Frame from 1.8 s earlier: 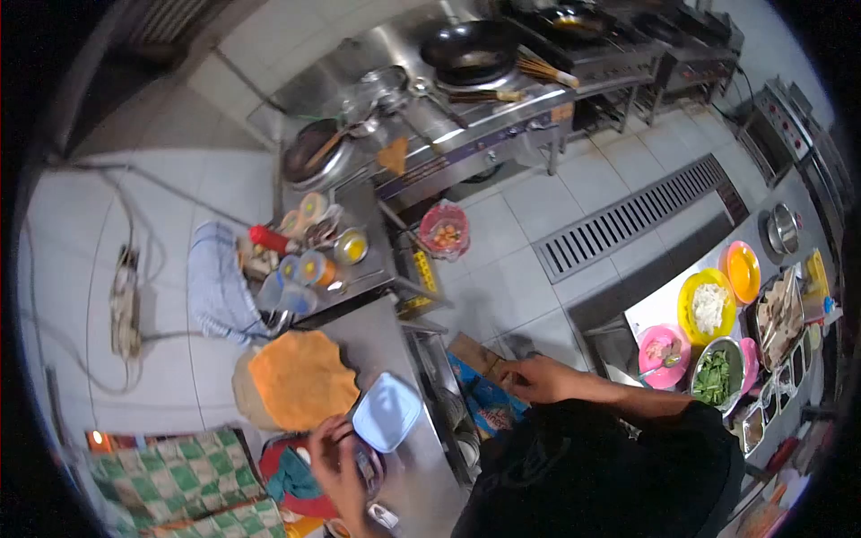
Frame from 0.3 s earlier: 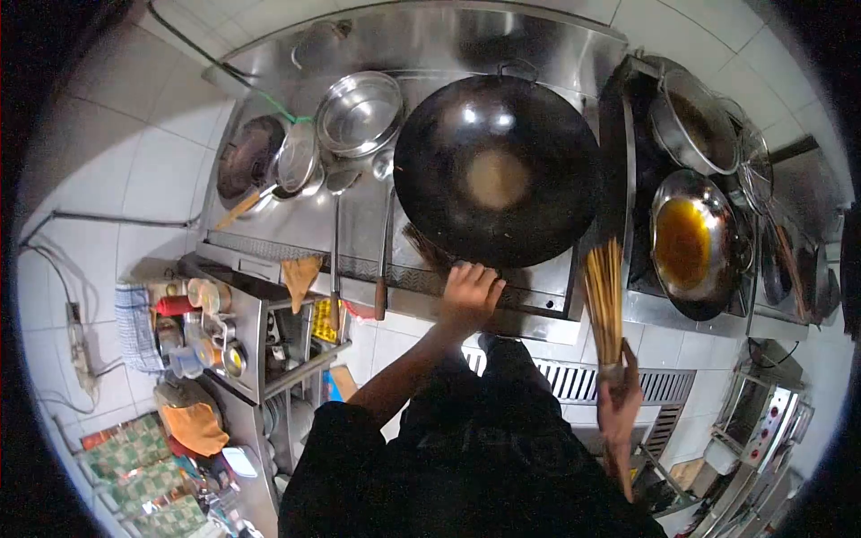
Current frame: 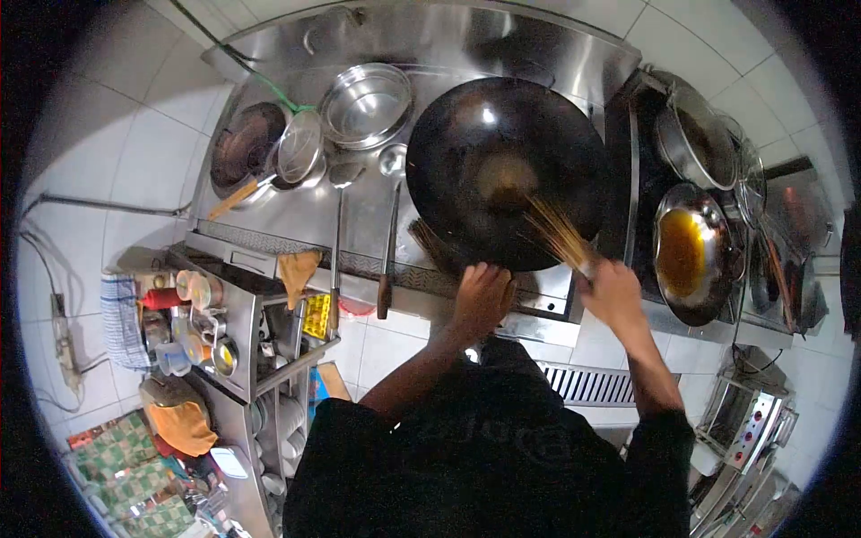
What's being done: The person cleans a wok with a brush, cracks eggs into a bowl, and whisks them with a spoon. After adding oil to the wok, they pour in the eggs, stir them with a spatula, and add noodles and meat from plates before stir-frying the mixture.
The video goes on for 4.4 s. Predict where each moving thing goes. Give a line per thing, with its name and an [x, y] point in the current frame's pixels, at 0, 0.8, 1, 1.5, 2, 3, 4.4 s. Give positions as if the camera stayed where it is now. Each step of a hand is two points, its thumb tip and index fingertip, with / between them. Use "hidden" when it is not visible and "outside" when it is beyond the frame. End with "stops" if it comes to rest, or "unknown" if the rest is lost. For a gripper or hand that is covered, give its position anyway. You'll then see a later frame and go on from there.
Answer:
large black wok: [506, 174] [457, 167] [465, 166] [550, 168] [571, 121] [574, 154] [444, 246]
light bamboo wok brush: [564, 239] [498, 215] [516, 174] [654, 249] [650, 345] [607, 319] [531, 344]
left hand: [511, 281]/[505, 278] [499, 281]/[493, 278] [502, 282]/[493, 280] [506, 267]/[491, 270] [538, 38]/[511, 33] [538, 206]/[512, 210] [410, 422]/[398, 426]
right hand: [586, 273]/[593, 247] [542, 249]/[546, 245] [533, 216]/[535, 212] [637, 312]/[655, 281] [619, 375]/[629, 352] [587, 353]/[611, 329] [452, 375]/[442, 363]

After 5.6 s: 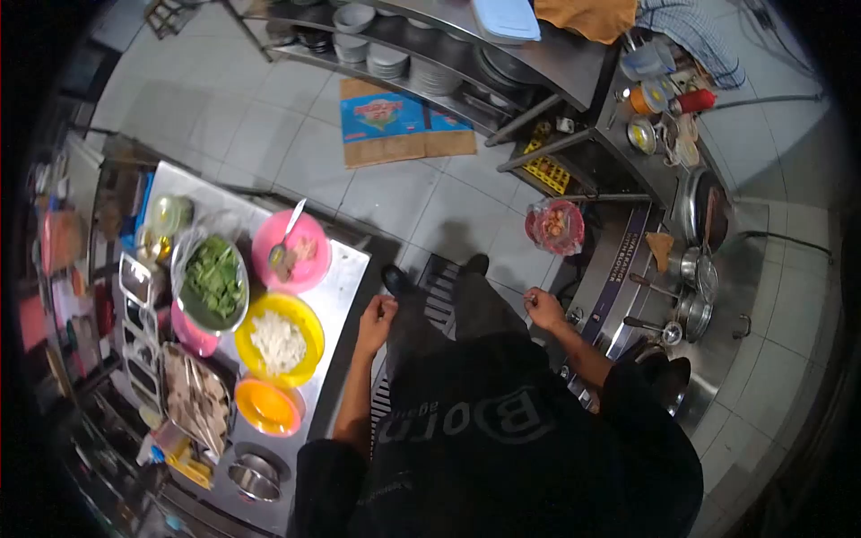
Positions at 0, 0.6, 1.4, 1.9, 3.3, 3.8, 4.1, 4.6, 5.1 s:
brown egg: hidden hidden hidden [560, 185] [658, 165] [660, 131] stops
left hand: [394, 302]/[392, 299] [430, 426]/[433, 429] [455, 380]/[457, 386] [433, 344]/[431, 349] [650, 140]/[654, 137] [662, 134]/[668, 129] [656, 134]/[662, 130] [659, 134]/[663, 127] [660, 126]/[672, 129]
right hand: [528, 299]/[529, 294] [536, 182]/[542, 179] [545, 164]/[550, 167] [572, 178]/[562, 176] [668, 166]/[658, 162] [660, 131]/[650, 129] [647, 132]/[639, 131] [644, 134]/[638, 130] [647, 143]/[652, 141]

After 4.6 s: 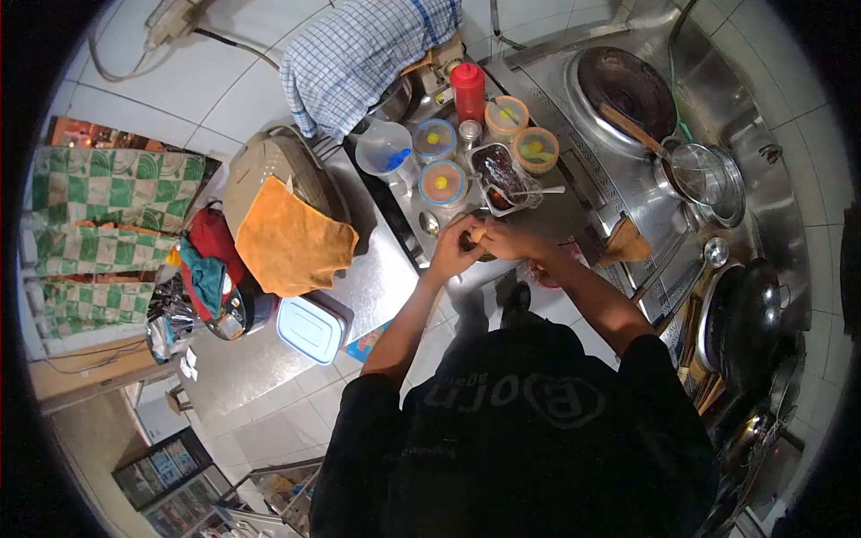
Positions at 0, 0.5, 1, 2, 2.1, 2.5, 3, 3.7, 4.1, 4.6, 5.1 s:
brown egg: [478, 234] [480, 237] [498, 241] hidden hidden hidden hidden hidden hidden hidden hidden
small steel bowl: [484, 247] [484, 247] [484, 247] [484, 247] [484, 247] [484, 247] [484, 247] [484, 247] [484, 247] [482, 240] [460, 292]
metal spoon: hidden hidden hidden hidden hidden [406, 513] [406, 515] [420, 402] [453, 338] [495, 249] [483, 301]
left hand: [486, 243]/[481, 225] [476, 241]/[486, 222] [503, 254]/[504, 231] [469, 340]/[456, 335] [465, 368]/[452, 367] [458, 469]/[459, 466] [442, 502]/[445, 497] [441, 507]/[447, 498] [477, 319]/[463, 301] [477, 255]/[471, 246] [457, 310]/[455, 300]
right hand: [482, 240]/[476, 236] [494, 245]/[496, 226] [498, 249]/[499, 233] [522, 285]/[513, 275] [510, 305]/[500, 297] [482, 370]/[473, 364] [401, 504]/[392, 498] [445, 399]/[446, 400] [519, 249]/[521, 246] [518, 244]/[518, 246] [500, 293]/[501, 294]

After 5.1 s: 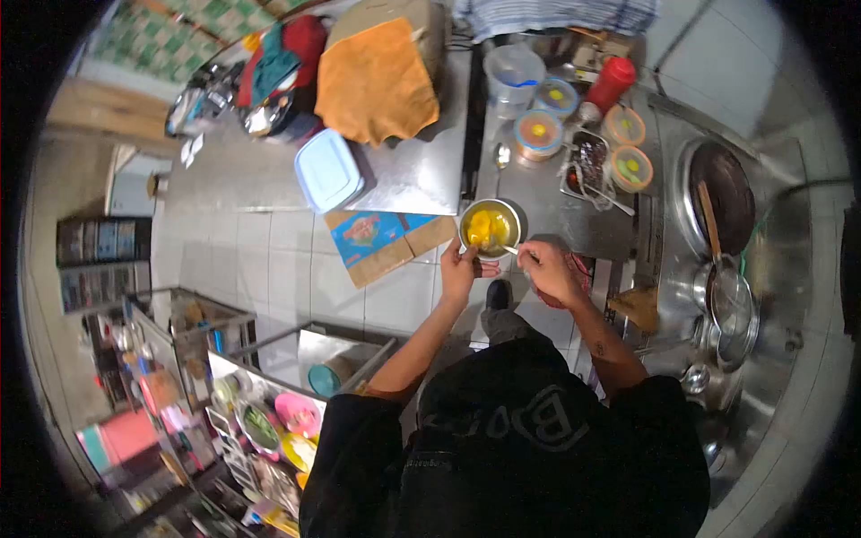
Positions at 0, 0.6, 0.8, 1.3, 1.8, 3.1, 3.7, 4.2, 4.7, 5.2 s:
small steel bowl: [490, 227] [353, 354] [330, 391] [304, 434] [297, 434] [304, 445] [297, 446] [299, 448] [316, 456] [312, 453]
metal spoon: [506, 247] [357, 354] [335, 393] [305, 430] [287, 431] [291, 442] [277, 436] [262, 452] [278, 425] [268, 431]
left hand: [476, 241]/[479, 233] [351, 370]/[345, 358] [333, 406]/[327, 395] [311, 444]/[307, 436] [304, 442]/[303, 438] [314, 452]/[312, 449] [307, 453]/[305, 451] [310, 454]/[308, 452] [325, 463]/[326, 460] [320, 459]/[321, 455]
right hand: [525, 252]/[524, 255] [374, 345]/[382, 344] [341, 377]/[350, 377] [304, 415]/[310, 415] [281, 416]/[285, 412] [285, 431]/[289, 428] [267, 425]/[272, 425] [245, 436]/[250, 435] [269, 414]/[273, 411] [255, 417]/[260, 415]

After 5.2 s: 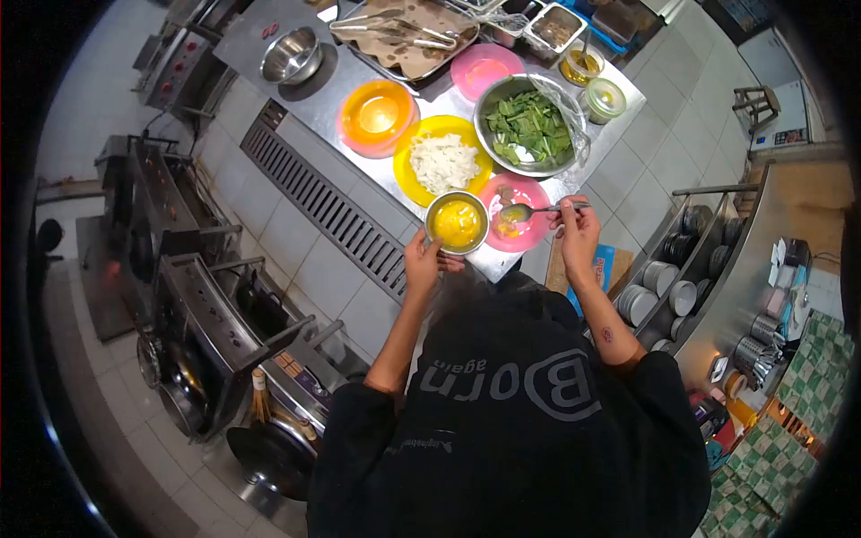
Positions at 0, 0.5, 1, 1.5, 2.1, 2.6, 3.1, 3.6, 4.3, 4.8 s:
small steel bowl: [456, 223] [525, 269] [543, 450] [506, 485] [509, 498] stops
metal spoon: [537, 210] [571, 297] [544, 468] hidden hidden [564, 468] [529, 256] [508, 233] stops
left hand: [442, 235]/[443, 222] [507, 265]/[509, 252] [546, 433]/[550, 430] [515, 480]/[521, 479] [517, 489]/[522, 488] [530, 367]/[534, 361] [462, 240]/[461, 236] [489, 225]/[489, 211] stops
right hand: [567, 198]/[562, 201] [588, 303]/[585, 297] [537, 487]/[535, 481] [505, 503]/[506, 501] outside/[511, 536] [564, 495]/[568, 490] [555, 264]/[550, 261] [523, 255]/[530, 250] [528, 246]/[533, 242] [528, 246]/[532, 241]

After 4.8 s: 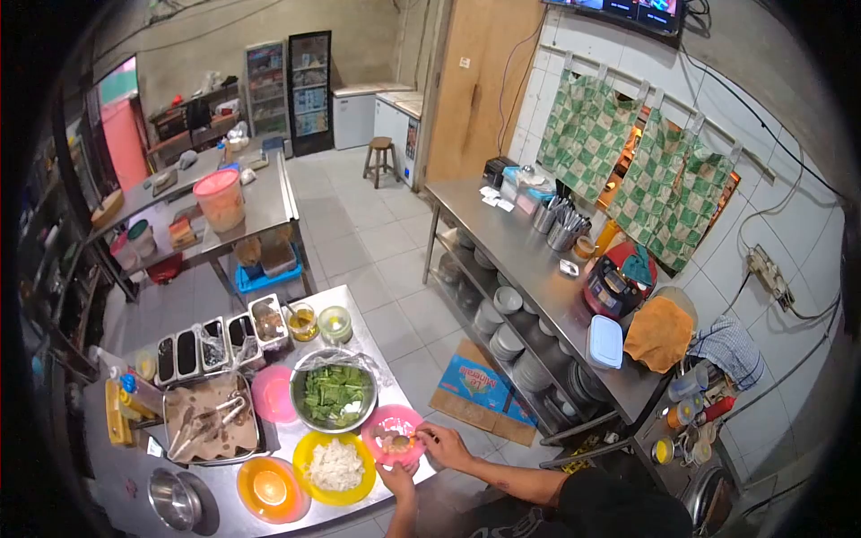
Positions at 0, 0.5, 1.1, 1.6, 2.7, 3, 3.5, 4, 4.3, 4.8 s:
metal spoon: [408, 438] [407, 440] [406, 441] [410, 441] [534, 462] [615, 515] outside outside outside outside
pink plate with raw meat: [394, 436] [396, 436] [396, 435] [395, 435] [521, 457] [622, 513] outside outside outside outside
left hand: [400, 461]/[382, 453] [388, 455]/[387, 444] [397, 460]/[379, 453] [397, 458]/[377, 450] [474, 464]/[482, 444] [600, 494]/[601, 487] outside [631, 535]/[620, 534] [621, 535]/[611, 533] [617, 536]/[610, 534]
right hand: [423, 432]/[420, 428] [428, 423]/[431, 425] [417, 433]/[417, 429] [425, 432]/[422, 428] [547, 455]/[546, 445] [631, 524]/[649, 514] outside outside outside outside

